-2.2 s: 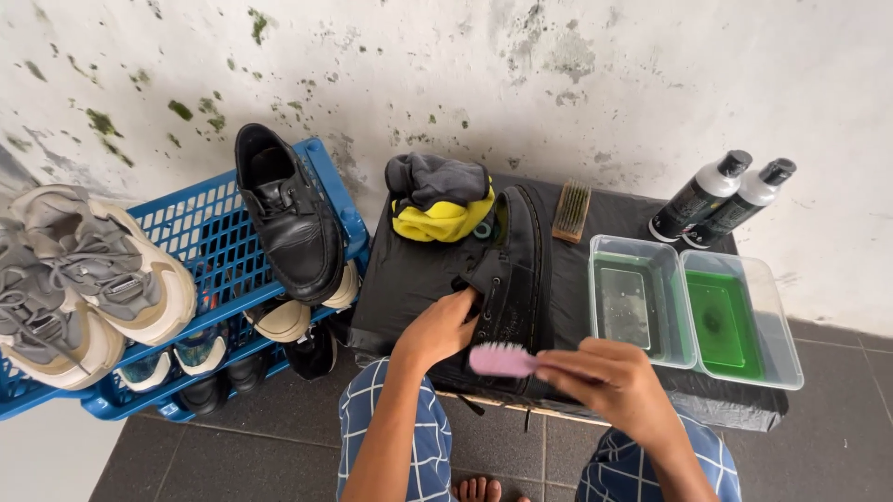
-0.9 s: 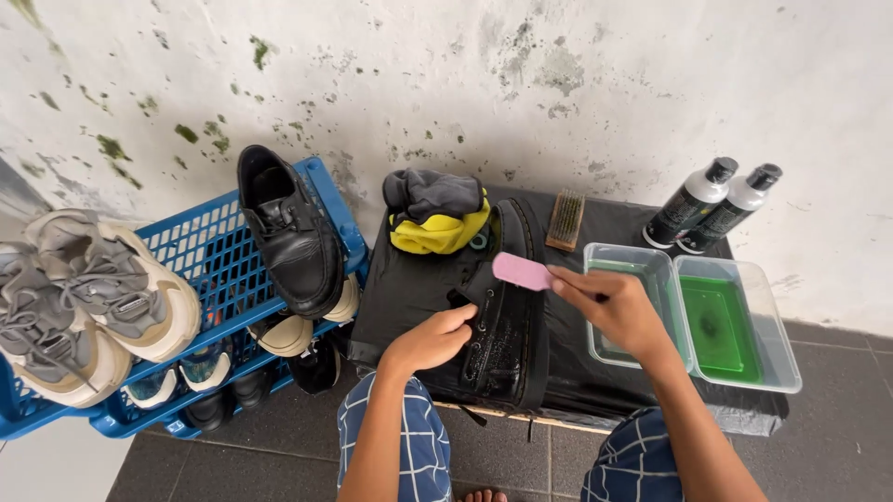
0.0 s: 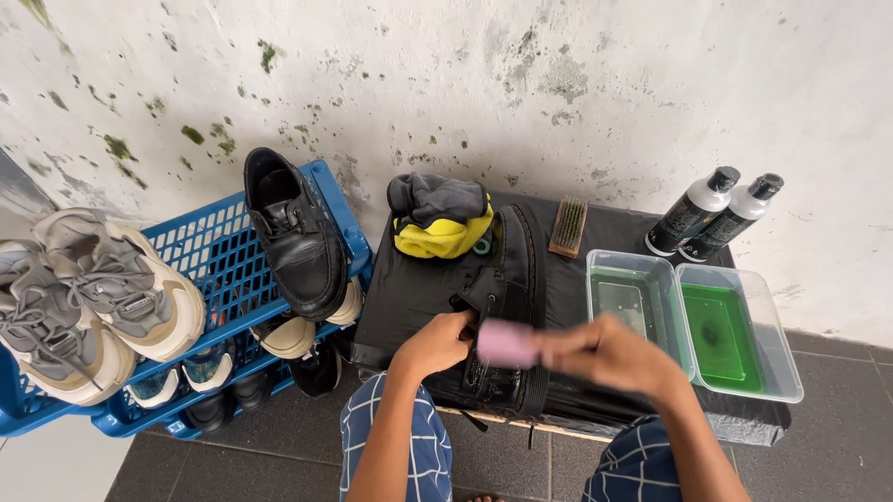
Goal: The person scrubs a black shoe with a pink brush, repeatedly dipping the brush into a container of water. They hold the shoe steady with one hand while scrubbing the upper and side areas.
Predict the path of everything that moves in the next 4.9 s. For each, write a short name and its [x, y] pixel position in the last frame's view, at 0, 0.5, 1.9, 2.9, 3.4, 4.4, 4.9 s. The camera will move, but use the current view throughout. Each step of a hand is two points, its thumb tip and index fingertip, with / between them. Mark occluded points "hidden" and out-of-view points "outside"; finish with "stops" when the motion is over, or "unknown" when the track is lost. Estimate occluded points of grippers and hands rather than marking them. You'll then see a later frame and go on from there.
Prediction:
pink scrubbing brush: [537, 347] [524, 400] [542, 366] [560, 332] [560, 323] [560, 355] [556, 372]
left hand: [479, 337]/[484, 322] [483, 335]/[479, 328] [482, 312]/[503, 307] [510, 333]/[521, 323] [508, 341]/[516, 329] [504, 335]/[515, 340] [503, 338]/[495, 339]
right hand: [549, 365]/[531, 351] [539, 416]/[513, 407] [552, 373]/[540, 363] [572, 332]/[582, 374] [572, 325]/[588, 358] [569, 356]/[567, 335] [584, 373]/[558, 360]

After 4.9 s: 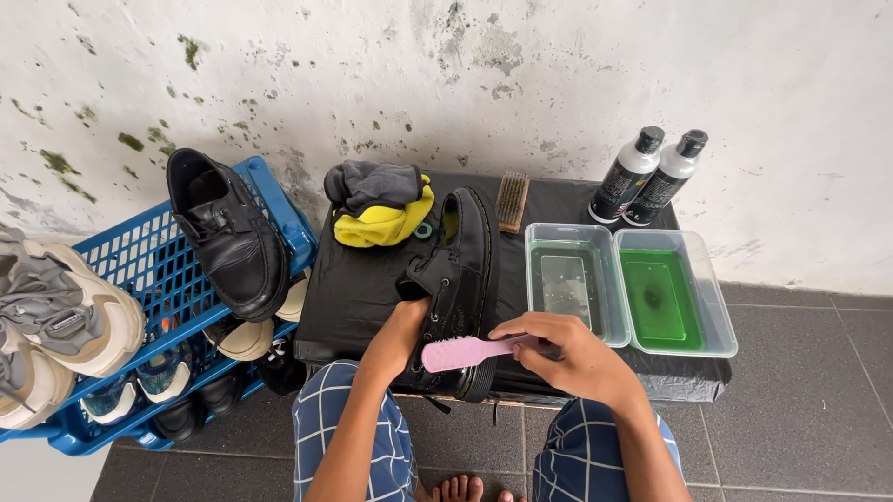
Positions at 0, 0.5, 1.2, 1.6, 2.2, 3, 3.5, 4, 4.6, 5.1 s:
pink scrubbing brush: [488, 349] [526, 283] [580, 275] [569, 291] [565, 293] [567, 296] [600, 284] [597, 281] [517, 264] [497, 275]
left hand: [445, 320]/[441, 322] [448, 316]/[443, 313] [441, 313]/[453, 296] [442, 314]/[452, 296] [451, 318]/[455, 302] [449, 321]/[449, 304] [435, 305]/[440, 271] [436, 297]/[439, 274] [434, 292]/[437, 275] [435, 294]/[443, 280]
right hand: [517, 347]/[489, 336] [537, 308]/[529, 290] [582, 280]/[585, 271] [565, 294]/[566, 287] [566, 290]/[565, 295] [566, 290]/[567, 290] [616, 265]/[603, 284] [611, 261]/[602, 274] [531, 269]/[525, 257] [517, 290]/[501, 276]

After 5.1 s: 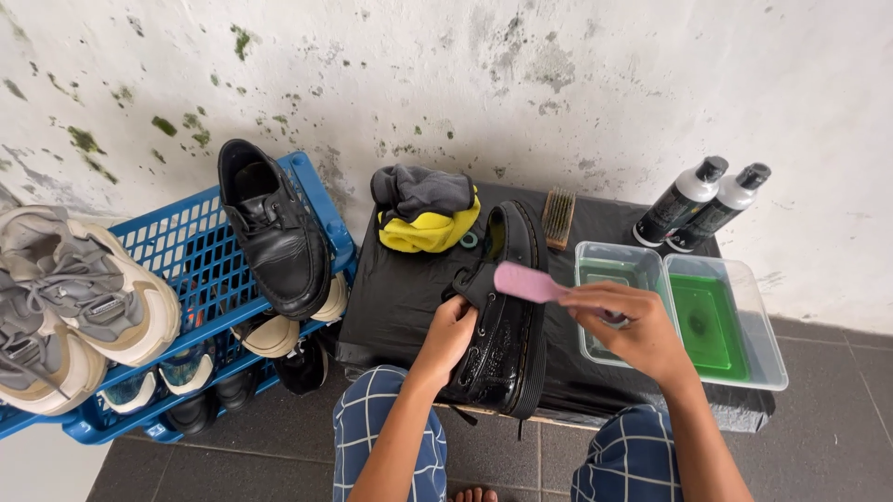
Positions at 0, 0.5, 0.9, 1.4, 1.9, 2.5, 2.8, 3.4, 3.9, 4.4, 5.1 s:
pink scrubbing brush: [555, 293] [546, 298] [557, 265] [526, 301] [538, 282] [538, 280] [532, 259] [514, 291] [494, 277] [499, 259] [503, 263]
right hand: [575, 309]/[560, 295] [560, 315]/[549, 297] [565, 285]/[559, 269] [541, 317]/[530, 309] [552, 306]/[543, 292] [554, 296]/[538, 274] [540, 268]/[533, 254] [522, 303]/[509, 289] [500, 289]/[490, 280] [511, 272]/[498, 258] [515, 278]/[502, 265]

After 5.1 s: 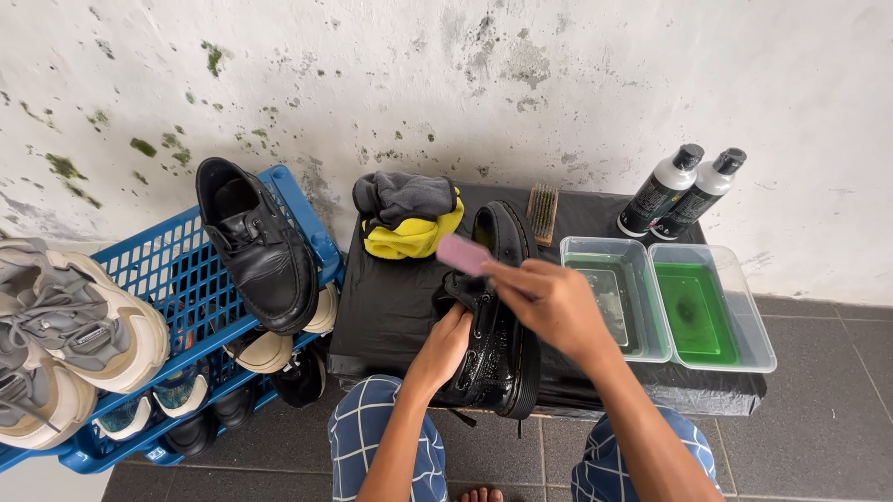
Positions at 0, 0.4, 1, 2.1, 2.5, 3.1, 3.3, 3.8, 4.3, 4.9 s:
pink scrubbing brush: [487, 266] [502, 295] [517, 304] [532, 244] [532, 240] [528, 280] [530, 237] [529, 223] [524, 236] [524, 252]
left hand: [470, 317]/[477, 295] [470, 318]/[481, 302] [465, 315]/[473, 299] [451, 321]/[459, 307] [446, 317]/[464, 324] [446, 318]/[468, 317] [448, 318]/[469, 318] [450, 328]/[468, 327] [445, 321]/[466, 309] [446, 317]/[465, 308]
right hand: [500, 282]/[486, 269] [518, 311]/[505, 301] [539, 317]/[520, 302] [535, 268]/[524, 244] [538, 260]/[527, 243] [546, 295]/[520, 286] [545, 259]/[516, 239] [540, 234]/[530, 217] [524, 259]/[514, 248] [534, 270]/[515, 257]

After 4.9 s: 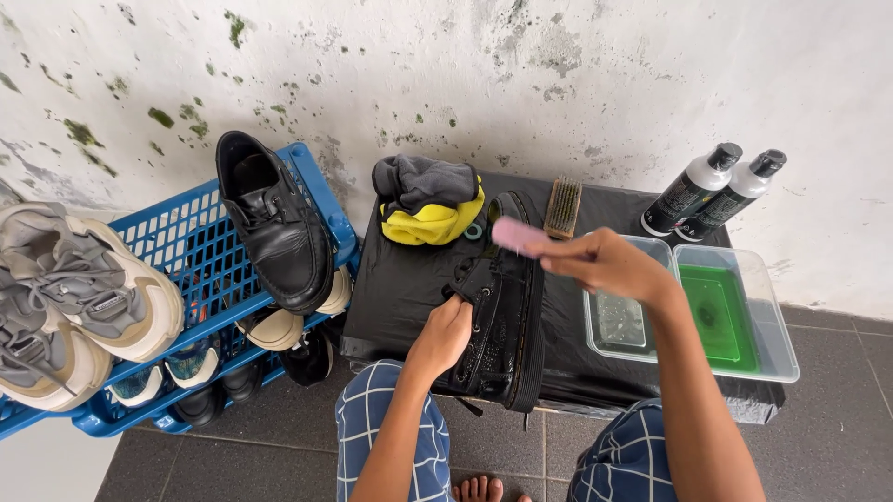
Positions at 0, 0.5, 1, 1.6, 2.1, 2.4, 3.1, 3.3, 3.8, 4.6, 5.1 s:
pink scrubbing brush: [544, 247] [545, 251] [529, 285] [532, 260] [536, 281] [555, 300] [535, 338] [532, 368] [517, 399] [535, 376] [535, 361]
left hand: [459, 309]/[479, 301] [459, 307]/[476, 297] [456, 310]/[472, 296] [458, 313]/[477, 304] [461, 316]/[481, 309] [459, 309]/[475, 298] [457, 309]/[475, 297] [457, 307]/[475, 299] [462, 308]/[468, 326] [457, 309]/[478, 309] [455, 318]/[476, 314]
right hand: [553, 267]/[534, 252] [540, 271]/[526, 265] [535, 300]/[517, 294] [536, 276]/[513, 273] [549, 295]/[523, 289] [572, 309]/[544, 303] [548, 363]/[516, 352] [542, 396]/[514, 389] [530, 429]/[492, 432] [548, 403]/[509, 387] [558, 375]/[543, 346]

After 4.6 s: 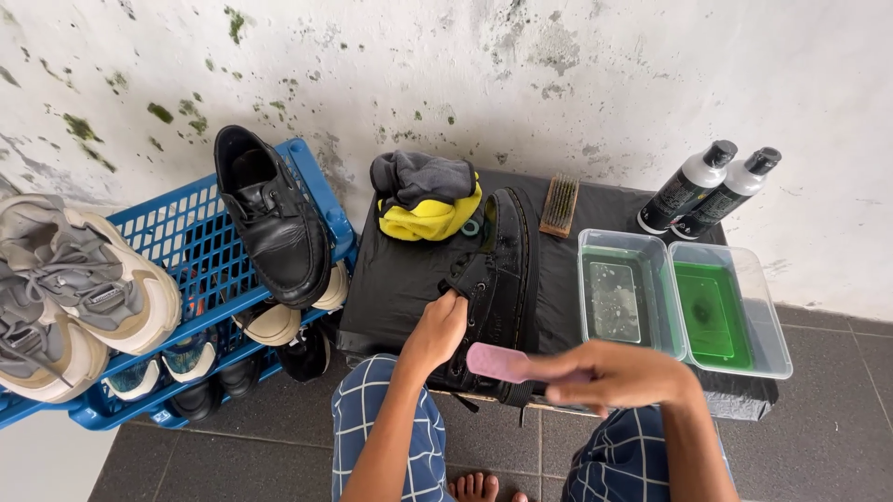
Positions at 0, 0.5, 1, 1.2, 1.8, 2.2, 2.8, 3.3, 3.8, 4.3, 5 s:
pink scrubbing brush: [530, 368] [530, 354] [529, 364] [532, 337] [548, 305] [544, 299] [533, 329] [536, 331] [544, 333] [541, 333] [541, 354]
right hand: [543, 395]/[505, 380] [553, 367]/[538, 339] [553, 373]/[532, 358] [555, 344]/[539, 307] [568, 331]/[563, 302] [564, 321]/[562, 286] [557, 337]/[536, 322] [565, 345]/[543, 313] [568, 356]/[550, 325] [564, 345]/[551, 309] [561, 367]/[549, 347]

